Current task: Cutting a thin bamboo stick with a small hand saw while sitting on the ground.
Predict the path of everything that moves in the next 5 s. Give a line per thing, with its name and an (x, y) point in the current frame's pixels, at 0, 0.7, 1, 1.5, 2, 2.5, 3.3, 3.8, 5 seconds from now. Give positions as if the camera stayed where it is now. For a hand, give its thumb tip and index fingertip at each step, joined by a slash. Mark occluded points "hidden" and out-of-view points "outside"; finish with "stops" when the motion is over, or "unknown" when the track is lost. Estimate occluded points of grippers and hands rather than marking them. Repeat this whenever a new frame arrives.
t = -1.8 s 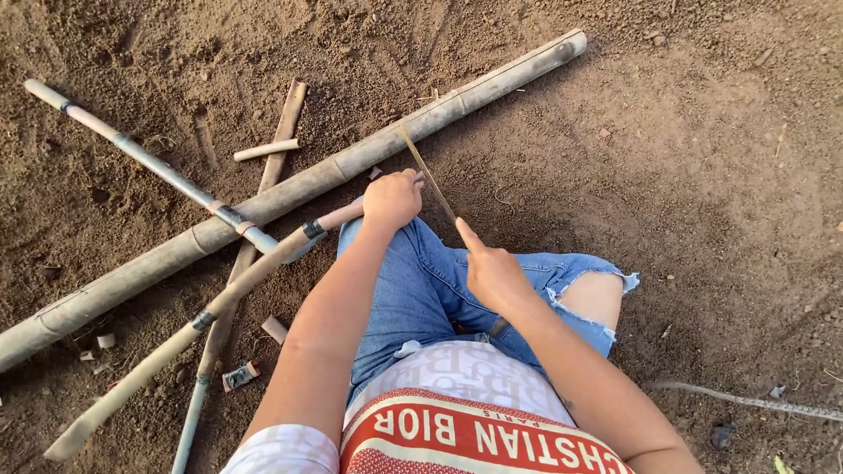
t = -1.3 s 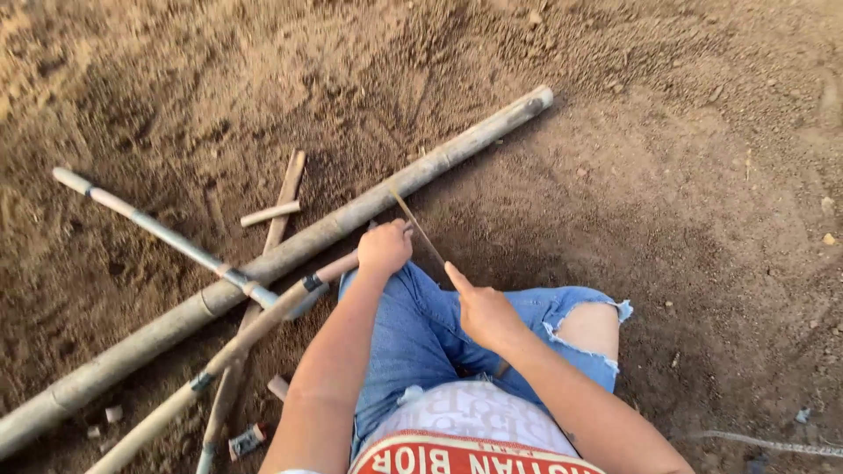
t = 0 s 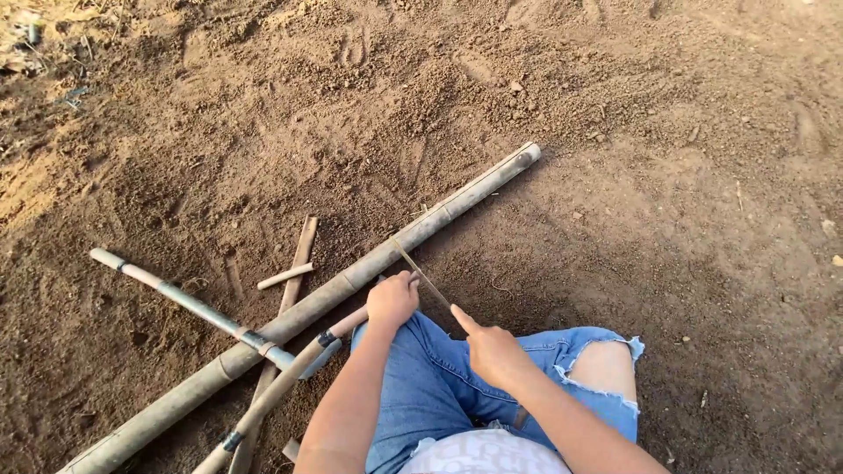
small hand saw: (435, 291) (420, 275) (436, 291) (437, 290) (441, 284) (457, 281) (492, 281) (478, 292) (458, 259)
thin bamboo stick with black tape bands: (269, 399) (254, 389) (270, 393) (276, 392) (277, 389) (286, 361) (304, 336) (294, 349) (292, 335)
left hand: (415, 283)/(407, 287) (415, 290)/(409, 291) (414, 287)/(408, 288) (419, 287)/(413, 288) (423, 285)/(416, 287) (439, 271)/(430, 273) (468, 254)/(461, 243) (447, 254)/(435, 254) (448, 258)/(434, 255)
right hand: (475, 340)/(459, 309) (461, 317)/(445, 292) (475, 336)/(459, 307) (477, 334)/(460, 304) (485, 334)/(468, 305) (492, 349)/(481, 308) (520, 347)/(512, 305) (518, 359)/(503, 319) (494, 312)/(480, 276)

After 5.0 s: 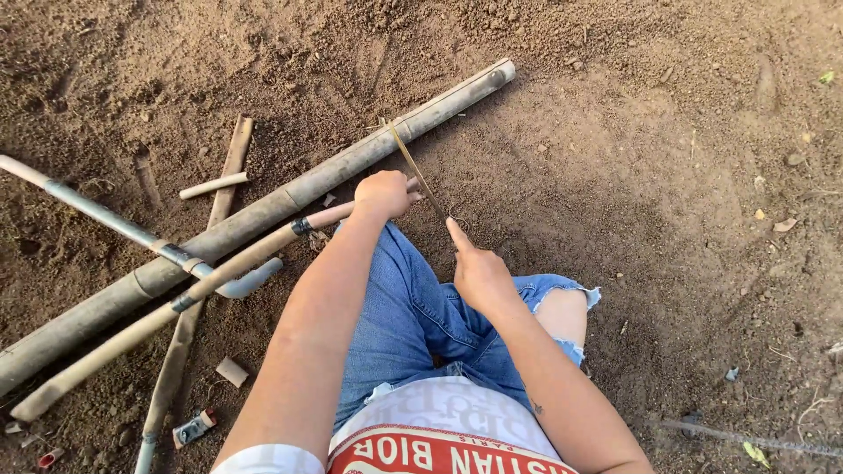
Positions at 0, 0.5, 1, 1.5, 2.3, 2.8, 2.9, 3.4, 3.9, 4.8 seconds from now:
small hand saw: (432, 198) (430, 197) (426, 195) (423, 194) (425, 202) (424, 206) (419, 193) (421, 197) (418, 194) (416, 206)
thin bamboo stick with black tape bands: (234, 269) (237, 268) (235, 269) (242, 276) (240, 277) (239, 282) (236, 276) (231, 270) (232, 274) (233, 286)
left hand: (417, 197)/(401, 194) (414, 202)/(400, 198) (409, 202)/(398, 200) (408, 200)/(396, 198) (404, 201)/(395, 199) (402, 203)/(394, 204) (402, 205)/(394, 204) (405, 208)/(394, 206) (408, 210)/(393, 206) (399, 208)/(384, 207)
right hand: (465, 255)/(453, 218) (457, 253)/(448, 216) (453, 252)/(444, 216) (449, 250)/(440, 216) (456, 264)/(445, 230) (453, 258)/(444, 226) (447, 244)/(439, 212) (448, 252)/(440, 218) (442, 250)/(436, 216) (439, 275)/(433, 229)

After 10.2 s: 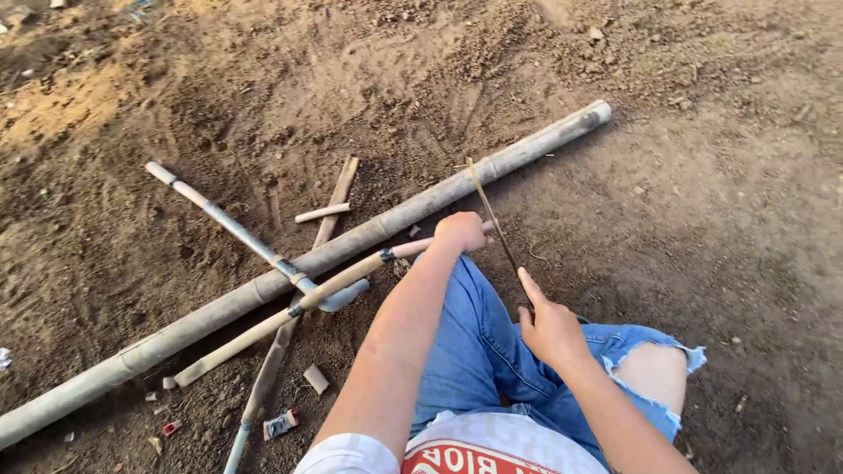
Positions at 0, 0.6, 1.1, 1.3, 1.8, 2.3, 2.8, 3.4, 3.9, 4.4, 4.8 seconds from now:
small hand saw: (507, 248) (503, 241) (499, 240) (495, 233) (494, 234) (493, 233) (495, 233) (501, 244) (500, 248) (498, 246) (495, 233)
right hand: (527, 309)/(524, 270) (527, 300)/(524, 262) (527, 293)/(518, 261) (520, 284)/(511, 251) (519, 286)/(511, 253) (518, 287)/(510, 252) (520, 285)/(511, 250) (525, 302)/(519, 266) (525, 304)/(518, 268) (522, 302)/(514, 267) (519, 286)/(511, 250)

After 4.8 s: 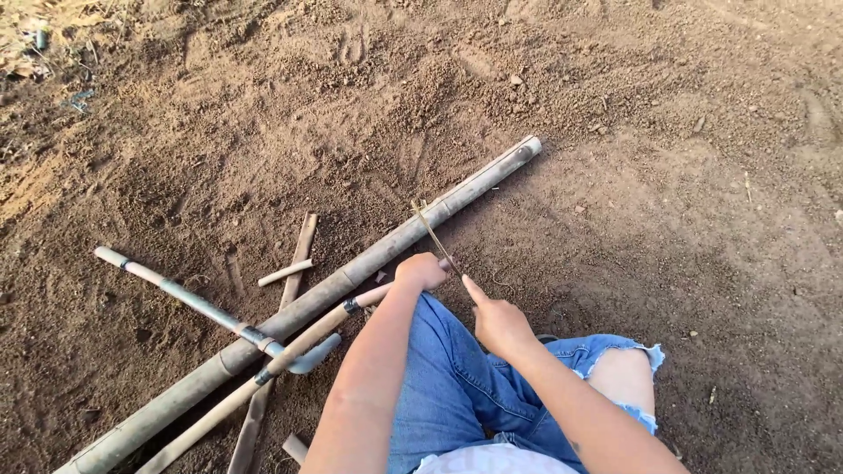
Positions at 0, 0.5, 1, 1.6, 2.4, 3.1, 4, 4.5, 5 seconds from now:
small hand saw: (452, 262) (454, 263) (453, 259) (453, 262) (464, 282) (451, 262) (457, 268) stops
right hand: (481, 309)/(469, 276) (483, 310)/(472, 277) (481, 309)/(471, 273) (482, 314)/(474, 276) (496, 334)/(483, 300) (481, 311)/(470, 279) (487, 319)/(476, 286) stops

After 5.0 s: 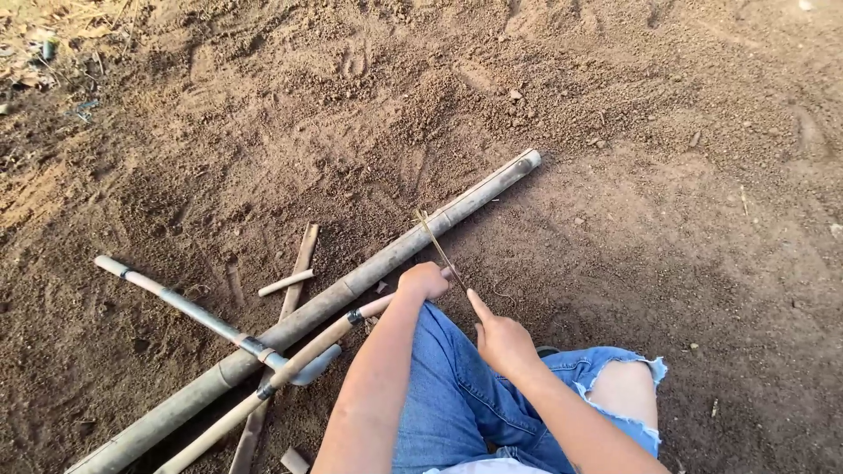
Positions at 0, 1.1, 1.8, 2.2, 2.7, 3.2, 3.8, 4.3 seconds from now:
small hand saw: (457, 275) (455, 273) (465, 290) (461, 283) (461, 284) (460, 282) (461, 289) (462, 291)
right hand: (483, 325)/(474, 291) (480, 324)/(472, 289) (491, 350)/(484, 308) (485, 341)/(480, 300) (489, 340)/(480, 306) (485, 333)/(475, 299) (491, 341)/(479, 307) (492, 345)/(481, 309)

